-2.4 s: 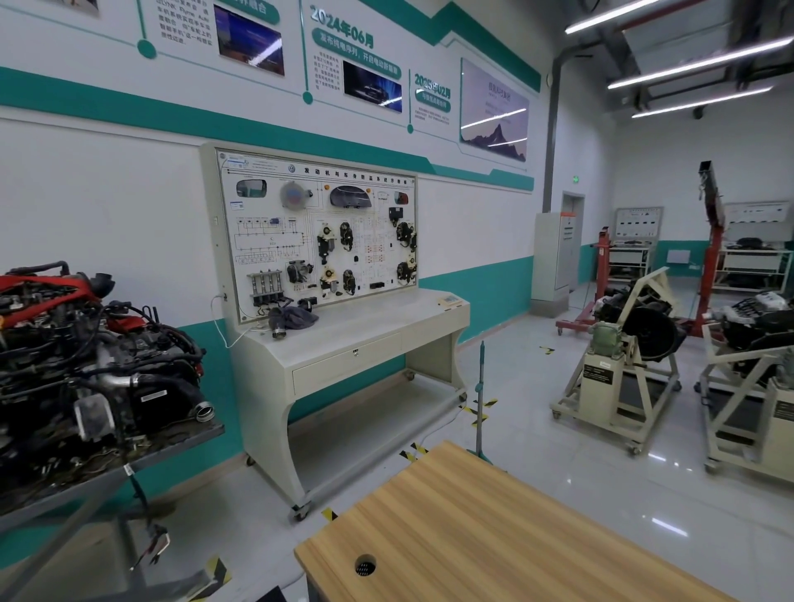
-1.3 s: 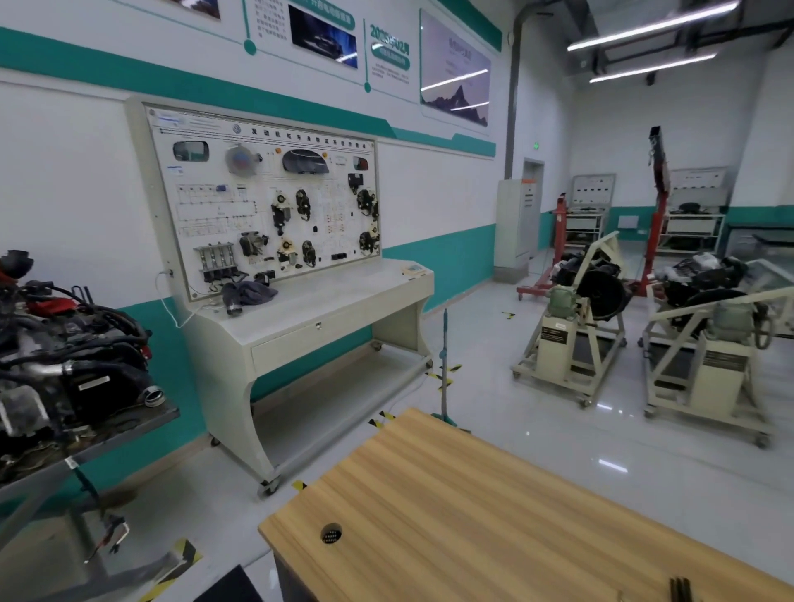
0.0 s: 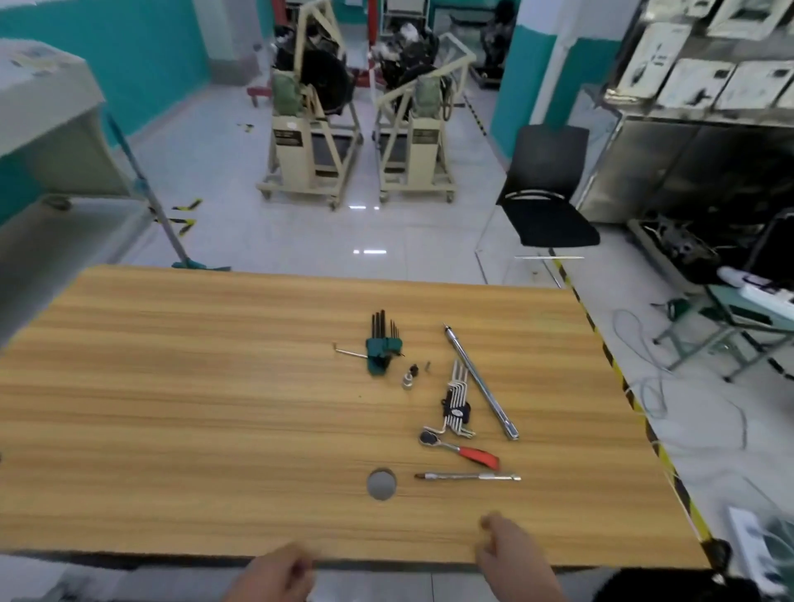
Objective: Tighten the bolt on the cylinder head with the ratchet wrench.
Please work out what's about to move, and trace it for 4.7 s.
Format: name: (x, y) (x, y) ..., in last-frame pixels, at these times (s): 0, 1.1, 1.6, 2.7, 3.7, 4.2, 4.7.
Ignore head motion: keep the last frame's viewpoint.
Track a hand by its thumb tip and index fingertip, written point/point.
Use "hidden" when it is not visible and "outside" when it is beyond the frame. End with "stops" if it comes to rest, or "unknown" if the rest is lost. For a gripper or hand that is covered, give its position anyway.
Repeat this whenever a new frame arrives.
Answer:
ratchet wrench with red handle: (460, 451) (460, 451) (460, 451) (328, 429) hidden hidden hidden
thin steel extension bar with bit socket: (468, 477) (464, 472) (465, 486) (156, 459) hidden hidden hidden

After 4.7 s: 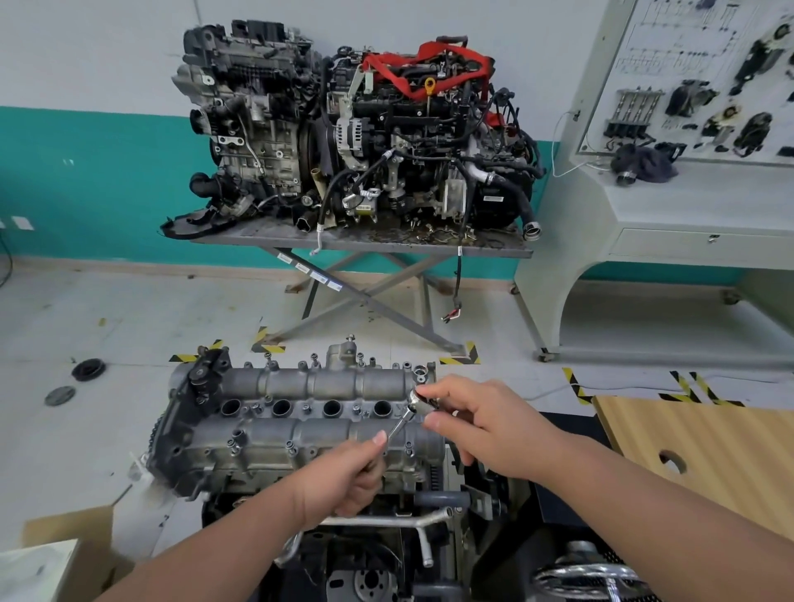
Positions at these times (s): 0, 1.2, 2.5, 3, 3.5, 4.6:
ratchet wrench with red handle: (428, 406) (488, 354) (473, 336) (473, 361) (471, 375) (461, 351)
thin steel extension bar with bit socket: (397, 429) (409, 374) (404, 403) (401, 412) (409, 407) (405, 399)
left hand: (392, 434)/(357, 478) (435, 409)/(412, 428) (368, 462)/(393, 428) (391, 465)/(402, 435) (411, 445)/(394, 457) (411, 444)/(397, 459)
right hand: (426, 414)/(407, 394) (408, 360)/(398, 348) (405, 331)/(395, 337) (399, 342)/(384, 350) (397, 344)/(381, 333) (411, 322)/(416, 328)

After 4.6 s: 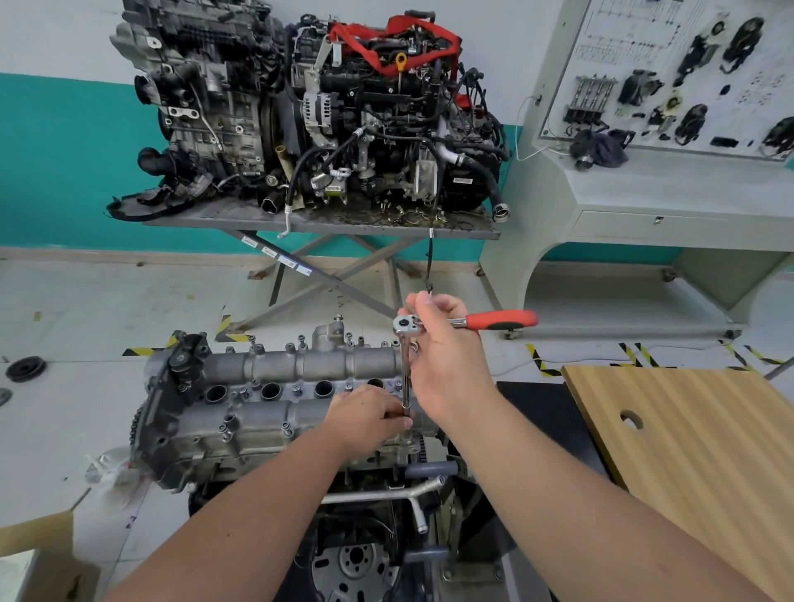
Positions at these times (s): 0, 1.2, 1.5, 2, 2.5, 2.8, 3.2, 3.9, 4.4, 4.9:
ratchet wrench with red handle: (466, 321) (464, 324) (397, 364) (427, 279) (424, 363) (410, 363) (370, 361) (382, 291) (471, 319) (408, 363)
thin steel extension bar with bit socket: (406, 372) (404, 373) (409, 386) (409, 365) (409, 381) (407, 387) (405, 396) (411, 378) (408, 369) (411, 398)
left hand: (408, 417)/(396, 432) (407, 417)/(400, 431) (411, 420)/(403, 426) (411, 419)/(408, 426) (411, 420)/(410, 425) (412, 422)/(409, 422) (407, 418)/(409, 418) (408, 421)/(410, 423) (406, 423)/(408, 426) (404, 422)/(405, 416)
right hand: (415, 295)/(421, 300) (411, 295)/(407, 286) (400, 327)/(396, 314) (399, 303)/(397, 298) (406, 328)/(394, 306) (409, 339)/(389, 318) (383, 345)/(373, 311) (397, 301)/(396, 319) (427, 298)/(423, 303) (411, 333)/(402, 324)

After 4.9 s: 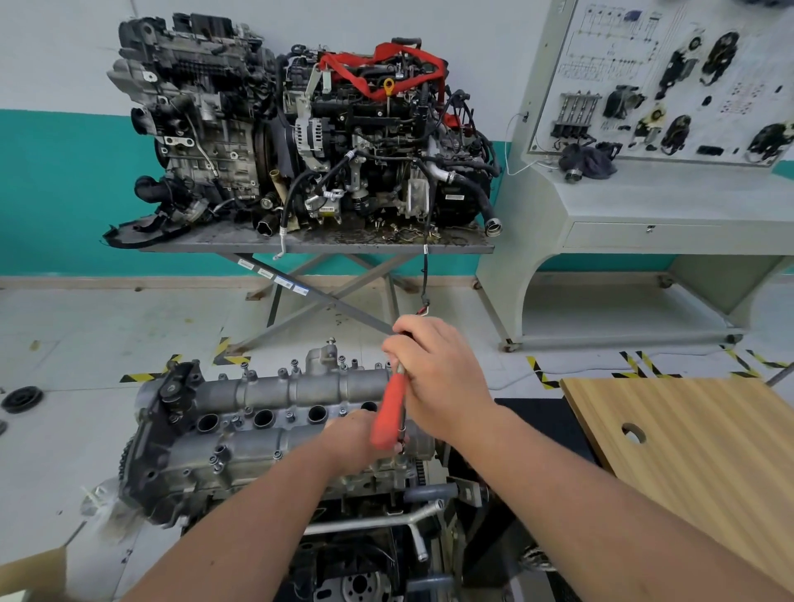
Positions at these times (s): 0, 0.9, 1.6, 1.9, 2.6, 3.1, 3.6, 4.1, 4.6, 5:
ratchet wrench with red handle: (397, 387) (449, 335) (341, 362) (331, 358) (447, 340) (347, 359) (355, 316) (442, 362) (348, 379) (362, 317)
thin steel extension bar with bit socket: (403, 422) (397, 389) (400, 418) (397, 406) (394, 391) (398, 411) (396, 392) (396, 390) (397, 418) (403, 396)
left hand: (398, 446)/(399, 440) (403, 445)/(395, 444) (403, 444)/(394, 446) (403, 439)/(393, 450) (407, 431)/(391, 445) stops
right hand: (399, 357)/(390, 348) (397, 311)/(414, 320) (348, 354)/(372, 336) (342, 351)/(361, 342) (395, 321)/(405, 327) (390, 349)/(383, 347) (367, 322)/(363, 337) (395, 328)/(389, 311) (369, 347)/(378, 346) (370, 335)/(379, 351)

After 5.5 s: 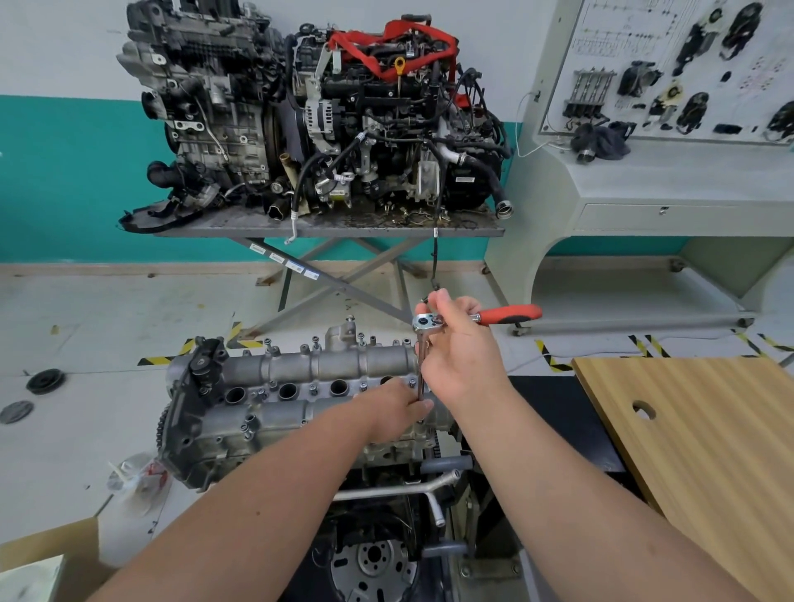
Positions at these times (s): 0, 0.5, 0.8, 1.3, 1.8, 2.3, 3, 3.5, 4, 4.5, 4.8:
ratchet wrench with red handle: (478, 318) (440, 359) (374, 324) (457, 290) (433, 364) (372, 308) (470, 338) (369, 337) (448, 287) (469, 343) (412, 369)
thin steel extension bar with bit socket: (421, 364) (421, 367) (424, 384) (421, 364) (419, 376) (422, 380) (419, 359) (423, 389) (423, 360) stops
left hand: (432, 400)/(417, 416) (427, 402)/(410, 418) (434, 399)/(414, 419) (433, 400)/(416, 416) (420, 406)/(413, 417) (434, 396)/(406, 424) (424, 399)/(416, 415) (434, 399)/(417, 415) (437, 394)/(416, 397) (421, 402)/(411, 414) (427, 401)/(421, 381)
right hand: (436, 292)/(457, 309) (427, 337)/(412, 320) (419, 322)/(416, 318) (409, 294)/(413, 295) (410, 336)/(401, 319) (397, 307)/(412, 311) (421, 303)/(413, 289) (421, 330)/(408, 321) (411, 295)/(407, 296) (426, 311)/(414, 297) (415, 333)/(407, 327)

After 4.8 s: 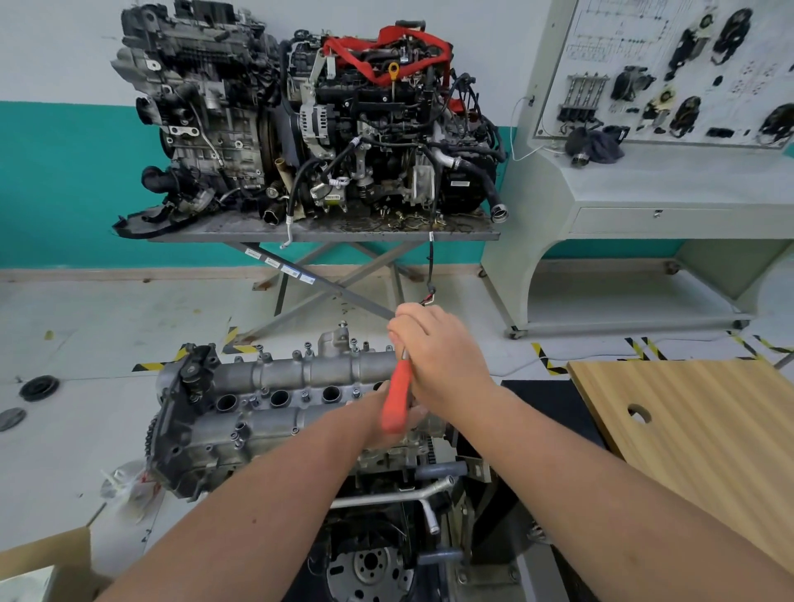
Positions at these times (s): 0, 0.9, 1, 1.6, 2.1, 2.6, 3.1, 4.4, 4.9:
ratchet wrench with red handle: (402, 376) (413, 288) (430, 291) (477, 360) (470, 381) (408, 355) (346, 330) (467, 318) (471, 342)
thin steel extension bar with bit socket: (410, 369) (409, 375) (406, 366) (416, 396) (417, 392) (415, 391) (422, 413) (417, 388) (417, 390)
left hand: (419, 407)/(413, 387) (436, 296)/(431, 317) (443, 314)/(434, 319) (477, 325)/(446, 354) (475, 354)/(423, 329) (411, 362)/(417, 336) (454, 339)/(417, 358) (432, 325)/(434, 324) (459, 312)/(420, 323)
right hand: (405, 340)/(398, 333) (407, 320)/(389, 318) (414, 329)/(396, 312) (448, 378)/(443, 388) (436, 426)/(424, 396) (443, 433)/(423, 397) (433, 437)/(423, 395) (434, 441)/(422, 399) (448, 432)/(423, 394)

